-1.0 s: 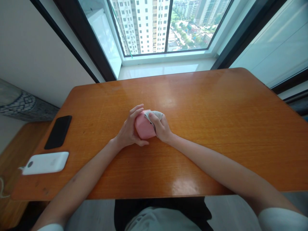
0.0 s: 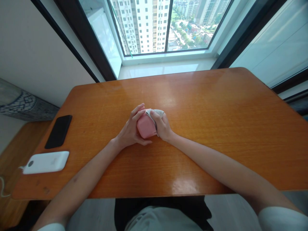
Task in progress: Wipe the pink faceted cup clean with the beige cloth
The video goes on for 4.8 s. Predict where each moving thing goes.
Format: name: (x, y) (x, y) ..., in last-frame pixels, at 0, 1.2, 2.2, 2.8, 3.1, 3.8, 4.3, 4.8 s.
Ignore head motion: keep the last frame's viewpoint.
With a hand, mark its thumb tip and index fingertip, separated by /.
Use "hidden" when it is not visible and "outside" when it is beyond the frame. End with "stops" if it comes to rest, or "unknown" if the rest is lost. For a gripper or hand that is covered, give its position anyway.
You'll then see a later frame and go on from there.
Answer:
left hand: (152, 144)/(144, 110) (148, 136)/(147, 117) (148, 141)/(143, 109) (149, 140)/(141, 109) (143, 131)/(143, 113) (150, 144)/(144, 111) (150, 139)/(143, 111) (150, 140)/(143, 110)

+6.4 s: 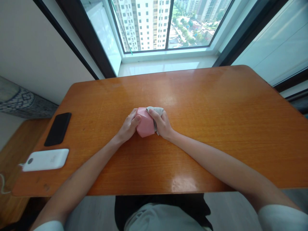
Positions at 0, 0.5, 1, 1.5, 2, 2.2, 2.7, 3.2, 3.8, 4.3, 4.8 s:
left hand: (140, 116)/(146, 114) (145, 143)/(143, 113) (146, 135)/(143, 112) (147, 139)/(143, 108) (146, 133)/(144, 110) (146, 134)/(143, 109) (146, 139)/(143, 112) (148, 138)/(142, 110) (146, 139)/(141, 107) (148, 138)/(146, 114) (146, 135)/(144, 109)

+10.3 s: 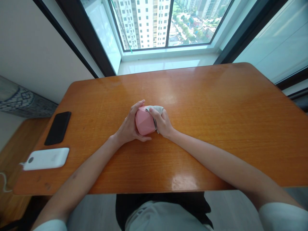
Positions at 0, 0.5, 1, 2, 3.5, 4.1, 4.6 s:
left hand: (150, 143)/(142, 103) (149, 132)/(145, 105) (149, 139)/(143, 104) (150, 138)/(143, 105) (149, 139)/(144, 108) (148, 142)/(141, 105) (149, 135)/(144, 107)

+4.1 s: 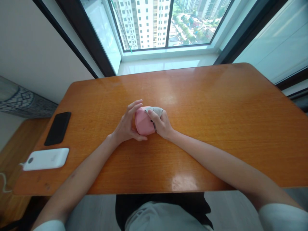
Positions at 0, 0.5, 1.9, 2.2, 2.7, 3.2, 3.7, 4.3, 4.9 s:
left hand: (147, 142)/(141, 105) (149, 135)/(144, 107) (150, 138)/(143, 107) (146, 133)/(145, 108) (149, 139)/(144, 107) (148, 142)/(142, 106) (146, 134)/(145, 107) (148, 137)/(144, 106) (150, 138)/(144, 107)

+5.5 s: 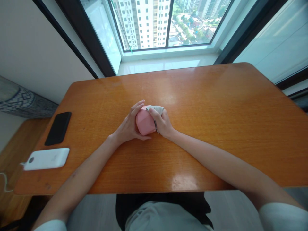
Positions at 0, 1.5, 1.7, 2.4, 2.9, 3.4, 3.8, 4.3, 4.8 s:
left hand: (150, 142)/(143, 105) (149, 138)/(141, 103) (151, 143)/(140, 105) (152, 138)/(143, 106) (149, 134)/(144, 105) (152, 142)/(142, 103) (154, 138)/(142, 106) (152, 138)/(143, 104) (151, 141)/(142, 102)
right hand: (148, 107)/(151, 118) (145, 113)/(153, 124) (145, 114)/(152, 124) (146, 113)/(151, 123) (146, 112)/(152, 123) (147, 111)/(151, 122) (148, 110)/(151, 121) (148, 109)/(148, 119) (148, 109)/(152, 121)

